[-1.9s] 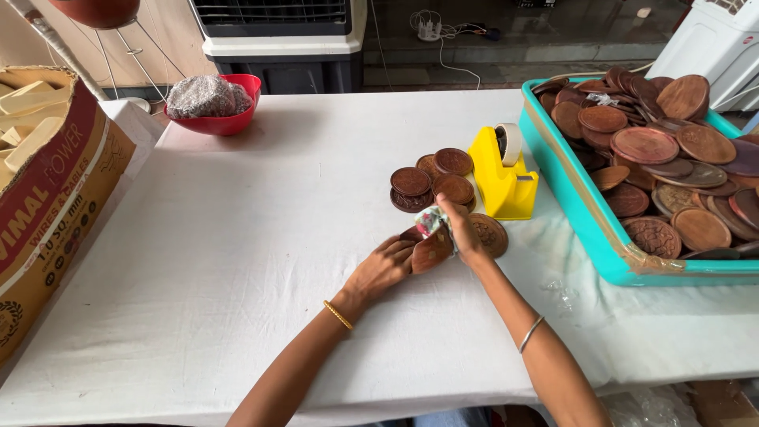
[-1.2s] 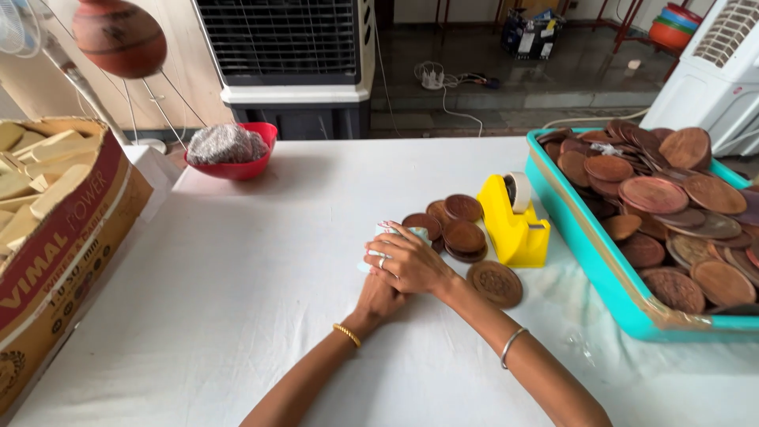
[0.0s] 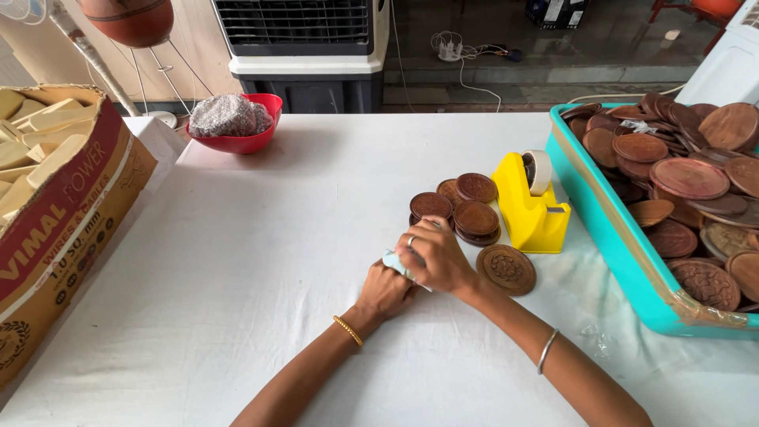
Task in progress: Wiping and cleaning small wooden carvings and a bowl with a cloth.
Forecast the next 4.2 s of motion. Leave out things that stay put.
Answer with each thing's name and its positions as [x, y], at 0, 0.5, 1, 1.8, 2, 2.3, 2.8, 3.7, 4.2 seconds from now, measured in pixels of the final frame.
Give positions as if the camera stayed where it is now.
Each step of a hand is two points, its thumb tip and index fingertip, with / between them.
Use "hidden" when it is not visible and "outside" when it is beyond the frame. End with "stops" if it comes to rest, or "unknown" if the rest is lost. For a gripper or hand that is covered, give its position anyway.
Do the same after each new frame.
dark wooden bowl-shaped coaster holder: [409, 282] [405, 253] [409, 254] [410, 260] [397, 250] [402, 259] [391, 256] [388, 247] [393, 247]
floral cloth: [400, 263] [417, 220] [428, 219] [441, 217] [417, 215] [424, 253] [398, 253] [389, 250] [400, 261]
left hand: [411, 284]/[408, 280] [417, 275]/[420, 265] [425, 279]/[386, 219] [422, 283]/[395, 236] [415, 269]/[383, 233] [410, 279]/[394, 236] [391, 267]/[389, 228] [381, 258]/[388, 240] [414, 285]/[387, 223]
right hand: [399, 249]/[404, 255] [429, 229]/[417, 220] [435, 211]/[435, 203] [453, 199]/[440, 201] [432, 223]/[420, 232] [419, 242]/[424, 257] [396, 271]/[401, 249] [411, 276]/[405, 243] [411, 271]/[415, 253]

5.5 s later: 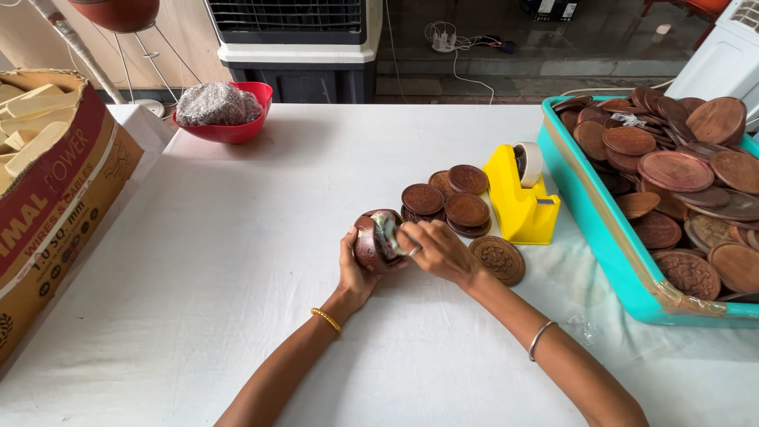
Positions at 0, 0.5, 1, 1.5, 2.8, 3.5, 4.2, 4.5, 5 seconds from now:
dark wooden bowl-shaped coaster holder: [378, 241] [391, 258] [383, 247] [392, 261] [387, 247] [381, 246] [382, 242] [382, 242] [354, 232]
floral cloth: [388, 234] [407, 253] [397, 241] [408, 236] [401, 224] [397, 235] [411, 238] [412, 233] [405, 251]
left hand: [350, 226]/[384, 225] [380, 240]/[388, 215] [359, 235]/[391, 232] [386, 253]/[392, 220] [384, 245]/[393, 223] [358, 233]/[387, 220] [380, 249]/[384, 212] [385, 254]/[392, 217] [348, 228]/[351, 203]
right hand: [401, 244]/[401, 233] [412, 226]/[393, 226] [387, 274]/[393, 269] [409, 252]/[394, 255] [396, 254]/[400, 233] [401, 244]/[399, 236] [413, 251]/[411, 256] [410, 250]/[411, 249] [411, 243]/[405, 234]

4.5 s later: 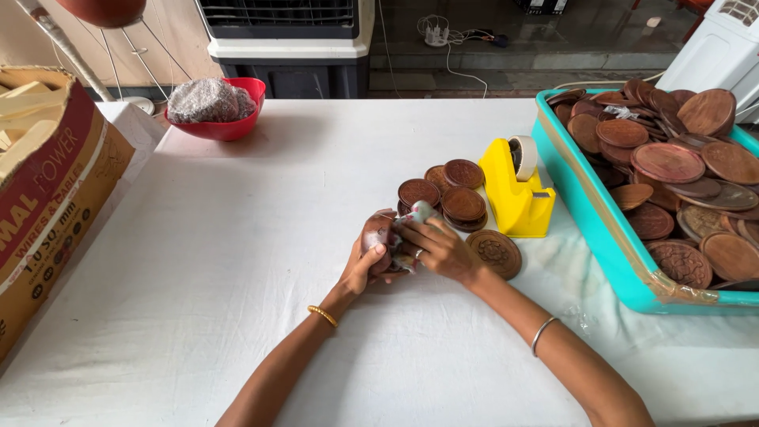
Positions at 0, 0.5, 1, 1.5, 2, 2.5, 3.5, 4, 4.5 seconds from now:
dark wooden bowl-shaped coaster holder: [381, 241] [353, 231] [343, 226] [359, 232] [370, 233] [383, 246] [370, 234] [369, 226] [379, 241]
floral cloth: [410, 231] [403, 249] [415, 253] [420, 228] [384, 261] [414, 233] [389, 258] [402, 232] [399, 251]
left hand: [384, 252]/[390, 216] [346, 227]/[349, 202] [331, 220]/[340, 213] [346, 229]/[347, 200] [368, 246]/[373, 205] [387, 258]/[393, 216] [369, 248]/[368, 203] [382, 242]/[347, 205] [357, 218]/[368, 210]
right hand: [408, 249]/[409, 247] [409, 241]/[403, 233] [424, 251]/[420, 247] [437, 238]/[424, 216] [389, 268]/[382, 250] [409, 254]/[404, 256] [393, 270]/[379, 262] [412, 242]/[396, 226] [378, 275]/[387, 257]

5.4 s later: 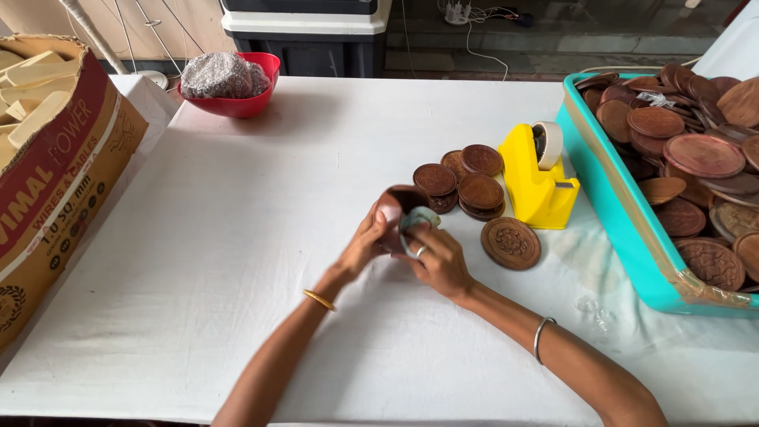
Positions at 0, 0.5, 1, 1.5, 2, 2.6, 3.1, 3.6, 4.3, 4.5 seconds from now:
dark wooden bowl-shaped coaster holder: [400, 216] [399, 240] [402, 237] [401, 236] [398, 237] [392, 237] [408, 241] [401, 231] [411, 221] [413, 222]
floral cloth: [417, 223] [410, 226] [407, 246] [398, 244] [406, 230] [403, 238] [421, 228] [402, 222] [422, 232] [413, 221]
left hand: [381, 214]/[386, 189] [386, 221]/[415, 211] [392, 229]/[403, 203] [378, 225]/[405, 211] [385, 223]/[403, 210] [371, 220]/[397, 213] [392, 235]/[410, 215] [369, 213]/[403, 209] [407, 215]/[411, 192] [389, 209]/[413, 201]
right hand: [405, 247]/[404, 242] [415, 250]/[415, 246] [404, 257]/[402, 248] [395, 252]/[395, 240] [416, 241]/[410, 240] [401, 240]/[405, 214] [420, 240]/[423, 240] [410, 251]/[396, 247] [416, 234]/[419, 220] [416, 239]/[407, 238]

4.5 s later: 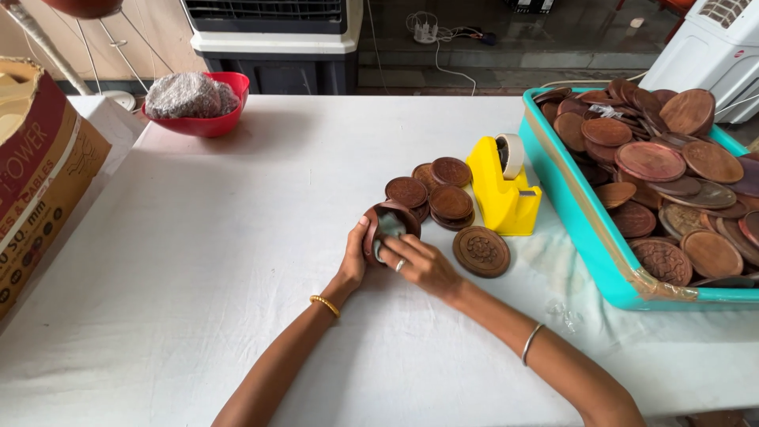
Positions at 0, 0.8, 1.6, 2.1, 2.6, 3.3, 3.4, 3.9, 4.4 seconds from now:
dark wooden bowl-shaped coaster holder: [389, 230] [390, 233] [391, 232] [397, 239] [395, 239] [398, 242] [397, 242] [395, 239] [395, 245]
floral cloth: [389, 229] [389, 229] [392, 234] [412, 229] [406, 233] [412, 233] [413, 230] [422, 244] [410, 244]
left hand: [365, 219]/[389, 210] [363, 220]/[387, 209] [365, 216]/[390, 214] [404, 244]/[396, 205] [390, 233]/[398, 212] [399, 254]/[400, 210] [402, 260]/[402, 209] [412, 272]/[390, 200] [396, 245]/[401, 222]
right hand: [392, 247]/[384, 246] [392, 251]/[395, 253] [394, 253]/[389, 257] [409, 240]/[412, 226] [405, 258]/[410, 258] [403, 266]/[406, 268] [407, 258]/[409, 260] [404, 255]/[403, 251] [408, 257]/[409, 259]

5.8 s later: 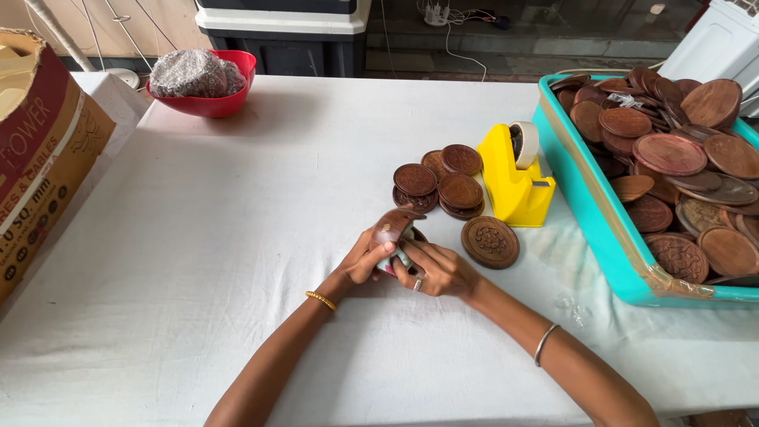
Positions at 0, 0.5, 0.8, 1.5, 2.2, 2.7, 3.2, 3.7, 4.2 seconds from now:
dark wooden bowl-shaped coaster holder: [396, 235] [409, 239] [398, 234] [395, 232] [399, 237] [393, 231] [386, 223] [389, 230] [395, 230]
floral cloth: [400, 255] [403, 253] [404, 252] [413, 232] [409, 269] [404, 248] [395, 252] [397, 267] [417, 240]
left hand: [393, 248]/[405, 202] [419, 272]/[404, 195] [399, 251]/[406, 202] [394, 248]/[401, 202] [408, 260]/[397, 199] [386, 240]/[400, 207] [388, 239]/[394, 199] [395, 254]/[395, 197] [394, 249]/[406, 204]
right hand: [399, 262]/[399, 260] [413, 243]/[414, 230] [400, 261]/[402, 258] [399, 261]/[392, 258] [400, 257]/[403, 239] [408, 252]/[400, 247] [404, 248]/[396, 243] [395, 263]/[396, 245] [416, 247]/[405, 240]

